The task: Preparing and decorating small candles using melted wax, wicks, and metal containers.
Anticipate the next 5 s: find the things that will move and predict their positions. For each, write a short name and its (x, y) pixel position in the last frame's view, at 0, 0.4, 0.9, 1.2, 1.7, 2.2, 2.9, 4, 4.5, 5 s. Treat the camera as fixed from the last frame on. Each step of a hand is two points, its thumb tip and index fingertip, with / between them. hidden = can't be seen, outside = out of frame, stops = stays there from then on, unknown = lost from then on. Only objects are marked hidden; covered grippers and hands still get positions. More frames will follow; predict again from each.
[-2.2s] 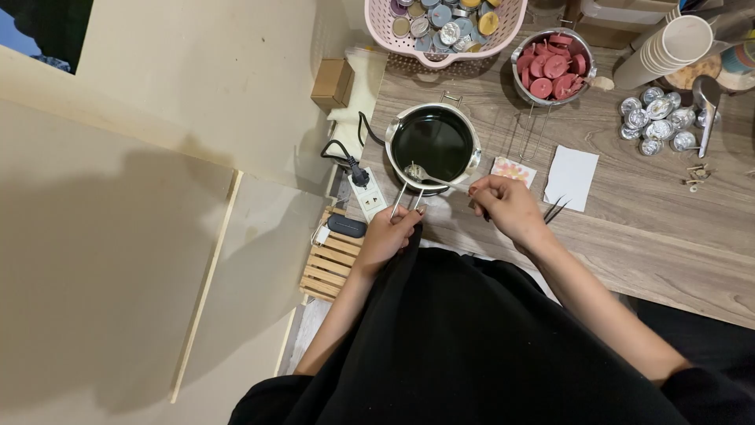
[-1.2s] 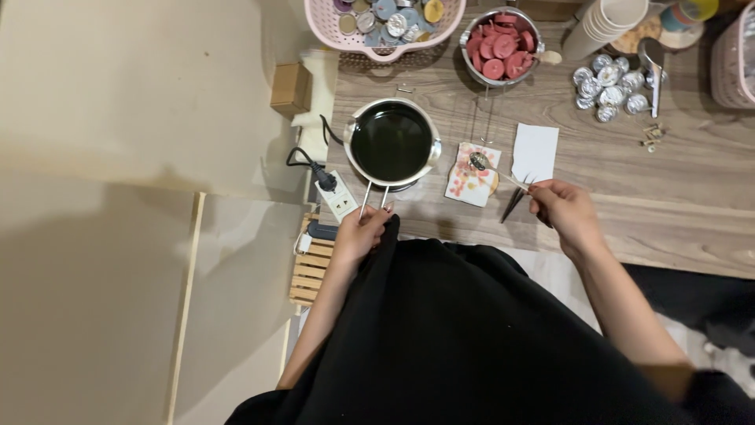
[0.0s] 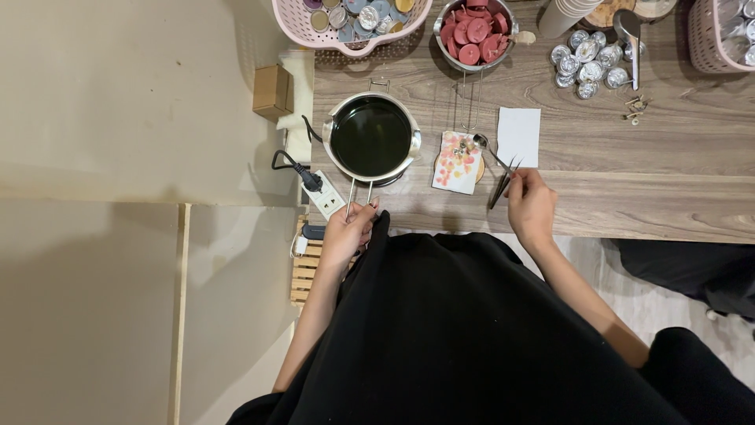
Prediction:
small long-handled metal spoon: (498, 159) (501, 164) (490, 160) (494, 160) (484, 170) (480, 141) (402, 129) (395, 136) (398, 142) (385, 162)
right hand: (517, 176)/(514, 178) (523, 180)/(518, 185) (507, 172)/(508, 171) (512, 173)/(513, 174) (500, 183)/(504, 180) (512, 161)/(505, 160) (422, 130)/(423, 126) (412, 132)/(417, 130) (411, 142)/(417, 139) (400, 158)/(408, 164)

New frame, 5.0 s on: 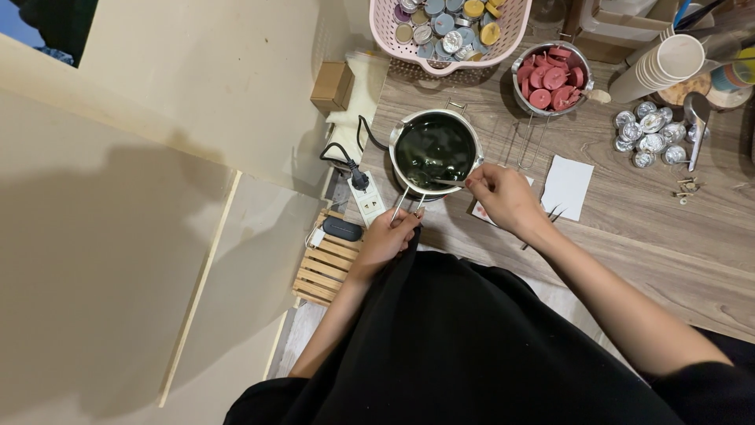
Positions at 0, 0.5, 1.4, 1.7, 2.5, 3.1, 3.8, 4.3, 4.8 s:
small long-handled metal spoon: (451, 182) (448, 186) (447, 188) (448, 189) (446, 187) (457, 192) (523, 182) (527, 213) (540, 216)
right hand: (469, 181)/(473, 189) (469, 190)/(473, 195) (468, 194)/(469, 197) (468, 194)/(470, 199) (474, 198)/(470, 200) (487, 199)/(482, 201) (554, 206)/(549, 204) (546, 229)/(547, 229) (555, 236)/(557, 237)

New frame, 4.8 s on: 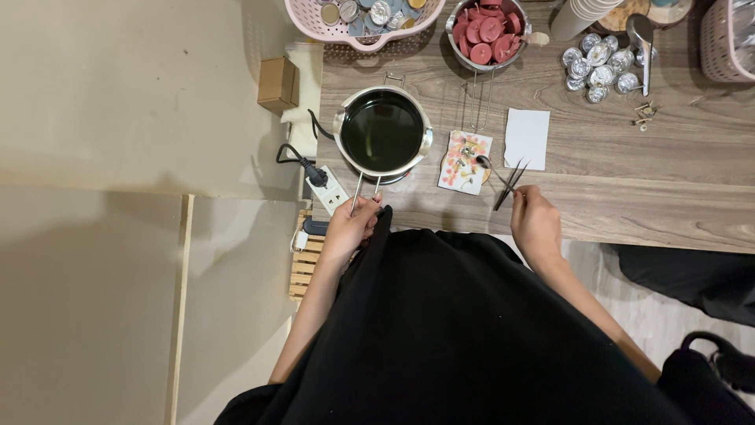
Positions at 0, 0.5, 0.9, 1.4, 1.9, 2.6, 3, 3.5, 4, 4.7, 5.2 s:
small long-handled metal spoon: (500, 177) (418, 121) (403, 126) (391, 155) (390, 154) (395, 143) (398, 153) (386, 162) (396, 144) (395, 147) (389, 153)
right hand: (518, 195)/(520, 195) (442, 128)/(442, 123) (415, 129)/(422, 128) (409, 151)/(415, 155) (408, 150)/(412, 158) (413, 147)/(421, 141) (417, 164)/(415, 153) (401, 163)/(405, 166) (410, 146)/(414, 147) (404, 143)/(406, 142) (404, 146)/(409, 150)

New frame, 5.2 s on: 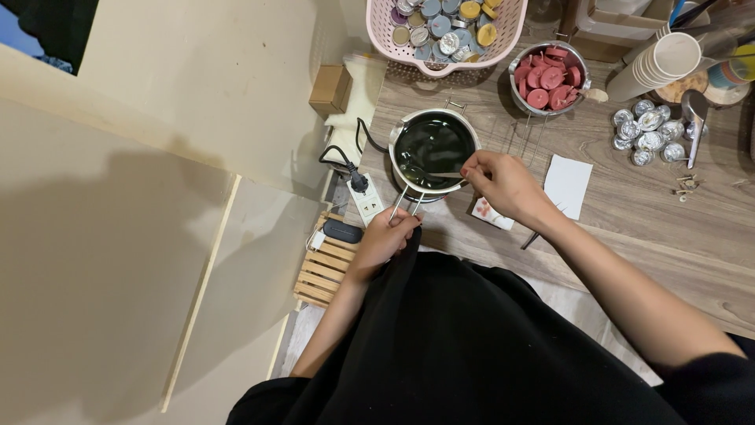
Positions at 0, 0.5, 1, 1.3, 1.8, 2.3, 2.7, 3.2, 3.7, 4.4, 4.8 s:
small long-handled metal spoon: (447, 175) (448, 184) (476, 156) (462, 166) (448, 178) (447, 180) (444, 177) (451, 167) (456, 164) (457, 165) (454, 171)
left hand: (419, 217)/(414, 225) (419, 216)/(411, 226) (416, 220)/(409, 223) (414, 221)/(408, 229) (417, 222)/(407, 230) (412, 222)/(403, 229) (413, 221)/(404, 230) (409, 222)/(403, 229) stops
right hand: (466, 171)/(467, 175) (464, 191)/(462, 185) (498, 163)/(498, 159) (471, 171)/(473, 173) (467, 181)/(467, 185) (475, 186)/(472, 190) (472, 184)/(467, 186) (481, 175)/(477, 175) (489, 173)/(484, 175) (490, 173)/(486, 175) (486, 180)/(482, 180)

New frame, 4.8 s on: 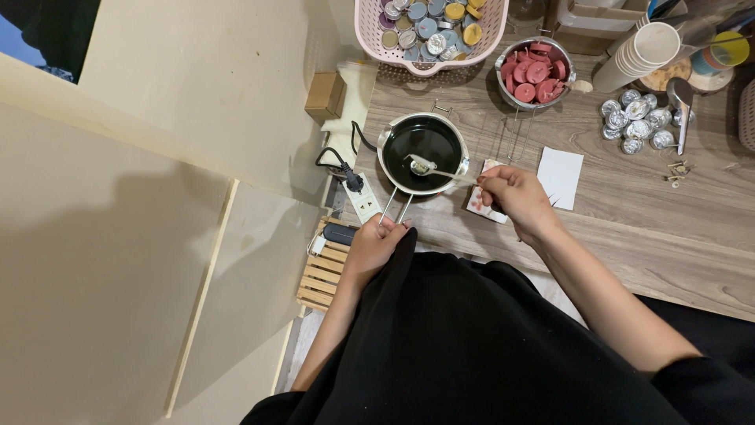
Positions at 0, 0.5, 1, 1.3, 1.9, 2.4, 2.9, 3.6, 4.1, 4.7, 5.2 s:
small long-handled metal spoon: (451, 175) (463, 169) (475, 168) (473, 169) (459, 175) (437, 192) (443, 195) (454, 178) (454, 172) (457, 157) (442, 182)
right hand: (482, 183)/(478, 184) (494, 177)/(489, 180) (505, 176)/(500, 177) (506, 179)/(502, 179) (491, 177)/(490, 180) (452, 198)/(452, 192) (469, 210)/(455, 197) (492, 177)/(486, 179) (488, 171)/(482, 175) (470, 163)/(473, 161) (463, 179)/(464, 184)

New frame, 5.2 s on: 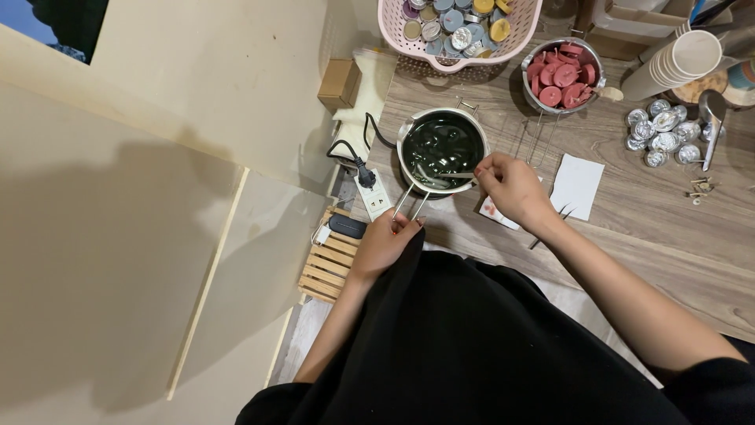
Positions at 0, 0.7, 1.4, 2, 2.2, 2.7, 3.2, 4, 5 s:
small long-handled metal spoon: (458, 175) (472, 150) (477, 153) (467, 175) (464, 178) (462, 181) (462, 180) (468, 184) (547, 212)
right hand: (480, 172)/(481, 178) (493, 152)/(489, 153) (490, 160)/(492, 157) (494, 175)/(489, 179) (495, 177)/(491, 180) (490, 183)/(487, 186) (487, 183)/(483, 181) (504, 188)/(499, 189) (581, 225)/(577, 222)

